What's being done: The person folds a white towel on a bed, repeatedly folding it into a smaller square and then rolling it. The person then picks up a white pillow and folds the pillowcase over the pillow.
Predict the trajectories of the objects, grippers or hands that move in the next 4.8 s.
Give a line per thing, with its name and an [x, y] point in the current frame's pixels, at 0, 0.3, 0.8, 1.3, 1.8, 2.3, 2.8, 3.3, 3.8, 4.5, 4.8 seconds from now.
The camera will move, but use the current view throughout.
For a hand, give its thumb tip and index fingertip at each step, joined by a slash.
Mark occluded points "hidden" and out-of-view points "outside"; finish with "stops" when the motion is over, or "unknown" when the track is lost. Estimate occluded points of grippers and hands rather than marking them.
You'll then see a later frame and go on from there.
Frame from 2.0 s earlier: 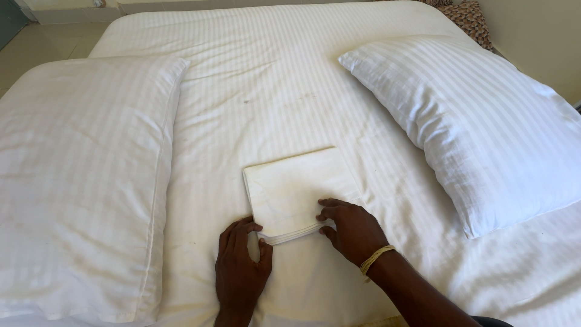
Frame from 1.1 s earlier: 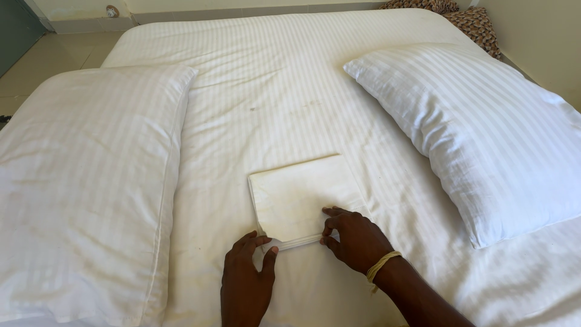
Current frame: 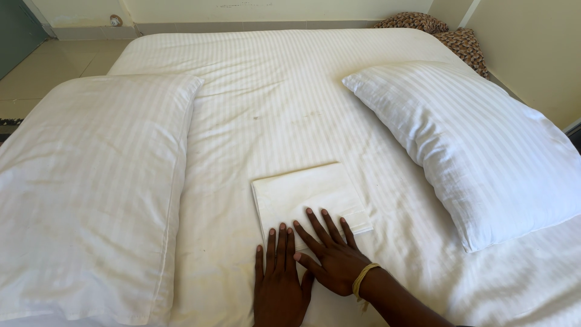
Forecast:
white folded towel: [309, 207] [311, 206] [308, 208] [310, 205] [311, 206] [309, 207] [311, 206] [304, 205] [285, 205] [281, 208] [282, 212]
left hand: [313, 268]/[289, 227] [318, 266]/[290, 227] [317, 260]/[297, 227] [323, 197]/[313, 177] [315, 241]/[292, 174] [306, 247]/[300, 175] [305, 247]/[297, 174] [312, 249]/[299, 170] [279, 173]/[276, 180] [259, 182]/[248, 182] [297, 199]/[291, 180]
right hand: [297, 258]/[295, 222] [319, 244]/[320, 210] [325, 231]/[328, 201] [319, 247]/[324, 207] [346, 212]/[367, 189] [341, 200]/[341, 203] [344, 192]/[343, 184] [309, 209]/[322, 180] [283, 240]/[284, 195] [293, 246]/[277, 215] [284, 259]/[282, 231]

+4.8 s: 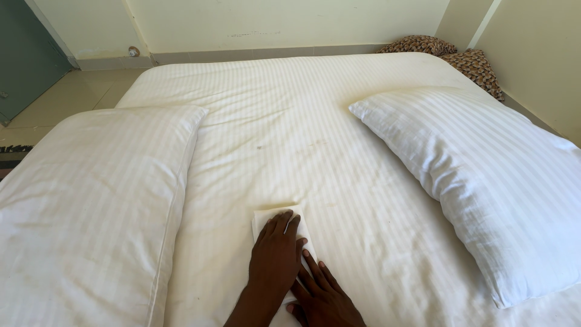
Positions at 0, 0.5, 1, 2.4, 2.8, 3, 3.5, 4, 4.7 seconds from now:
left hand: [302, 239]/[295, 217] [310, 233]/[291, 208] [315, 231]/[295, 204] [286, 309]/[288, 213] [289, 307]/[288, 213] [288, 304]/[289, 214] [292, 300]/[291, 214] [289, 305]/[288, 215] [289, 314]/[287, 217]
right hand: [288, 307]/[286, 274] [284, 322]/[288, 281] [291, 315]/[305, 286] [300, 293]/[298, 258] [301, 287]/[309, 247] [292, 282]/[298, 245] [295, 253]/[298, 223] [291, 235]/[294, 208] [312, 290]/[313, 254]

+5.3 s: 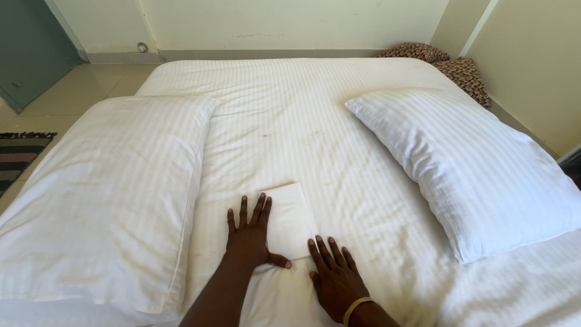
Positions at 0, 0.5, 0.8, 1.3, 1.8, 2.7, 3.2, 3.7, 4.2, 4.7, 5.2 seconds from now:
white folded towel: [286, 222] [287, 218] [285, 216] [288, 217] [285, 223] [297, 231] [302, 230] [303, 234] [302, 233] [301, 233] [302, 228]
left hand: [289, 272]/[264, 199] [316, 220]/[296, 192] [317, 216]/[294, 186] [313, 195]/[289, 177] [279, 192]/[255, 198] [301, 246]/[282, 216] [309, 259]/[283, 218] [311, 257]/[280, 220] [312, 253]/[280, 220] [314, 254]/[280, 219] [307, 245]/[284, 214]
right hand: [312, 273]/[312, 242] [312, 272]/[314, 240] [310, 271]/[312, 239] [306, 268]/[313, 232] [309, 230]/[328, 219] [299, 232]/[303, 203] [287, 234]/[296, 206] [298, 238]/[305, 208] [310, 250]/[318, 217] [315, 225]/[324, 199] [331, 231]/[351, 220]

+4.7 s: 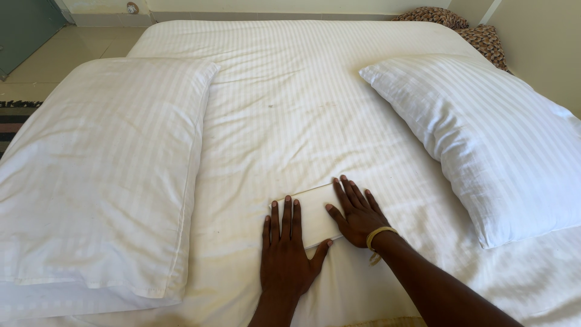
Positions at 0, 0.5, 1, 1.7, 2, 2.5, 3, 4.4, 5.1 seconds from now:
white folded towel: [314, 216] [315, 211] [322, 213] [309, 217] [312, 220] [299, 221] [302, 223] [298, 220] [297, 225]
left hand: [330, 239]/[292, 201] [321, 229]/[296, 195] [325, 249]/[310, 191] [312, 237]/[303, 192] [316, 248]/[306, 196] [313, 238]/[295, 194] [310, 251]/[289, 194] [294, 246]/[288, 198] [347, 225]/[307, 201]
right hand: [328, 207]/[337, 179] [346, 214]/[366, 202] [344, 203]/[345, 194] [304, 229]/[323, 187] [305, 224]/[318, 201] [301, 235]/[296, 200] [299, 243]/[294, 205] [296, 244]/[289, 206] [294, 276]/[288, 238]

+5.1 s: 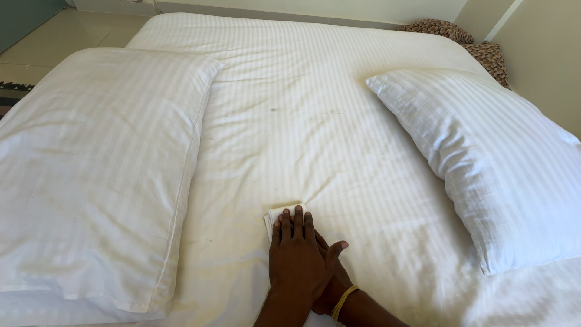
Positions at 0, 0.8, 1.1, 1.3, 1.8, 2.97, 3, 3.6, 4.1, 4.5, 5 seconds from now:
left hand: [343, 239]/[303, 210] [315, 240]/[298, 210] [302, 241]/[295, 212] [308, 251]/[296, 213] [316, 256]/[286, 208] [318, 264]/[287, 209] [318, 264]/[287, 209] [318, 262]/[284, 208] [309, 259]/[289, 215] [305, 252]/[278, 208] [299, 271]/[256, 220]
right hand: [286, 288]/[281, 247] [267, 307]/[272, 243] outside/[286, 258] outside/[294, 264] [311, 239]/[317, 240] [301, 239]/[315, 210] [302, 241]/[315, 211] [295, 192]/[301, 181] [254, 219]/[267, 182] [277, 231]/[290, 195] [308, 243]/[320, 220]

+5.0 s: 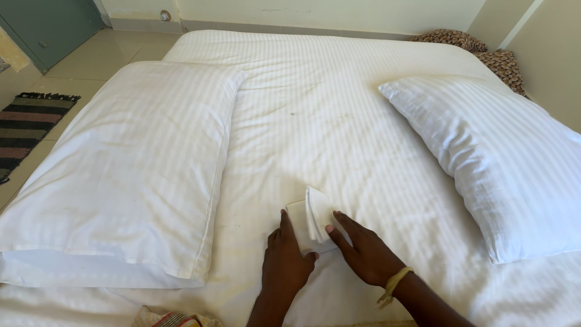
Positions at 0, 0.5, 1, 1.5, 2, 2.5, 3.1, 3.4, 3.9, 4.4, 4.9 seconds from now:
white folded towel: [314, 223] [324, 218] [330, 207] [323, 229] [319, 235] [322, 236] [316, 217] [315, 215] [315, 213] [317, 216] [348, 214]
left hand: [320, 257]/[282, 211] [321, 224]/[296, 212] [327, 201]/[319, 188] [301, 202]/[310, 212] [297, 208]/[309, 228] [310, 206]/[309, 229] [302, 204]/[301, 211] [306, 204]/[279, 198] [310, 224]/[302, 203] [308, 228]/[302, 204] [336, 222]/[327, 198]
right hand: [330, 230]/[339, 213] [335, 207]/[350, 179] [343, 193]/[347, 177] [333, 196]/[320, 211] [332, 201]/[318, 197] [328, 198]/[330, 208] [336, 191]/[326, 206] [334, 197]/[329, 213] [315, 219]/[324, 189] [315, 223]/[323, 196] [368, 199]/[363, 186]

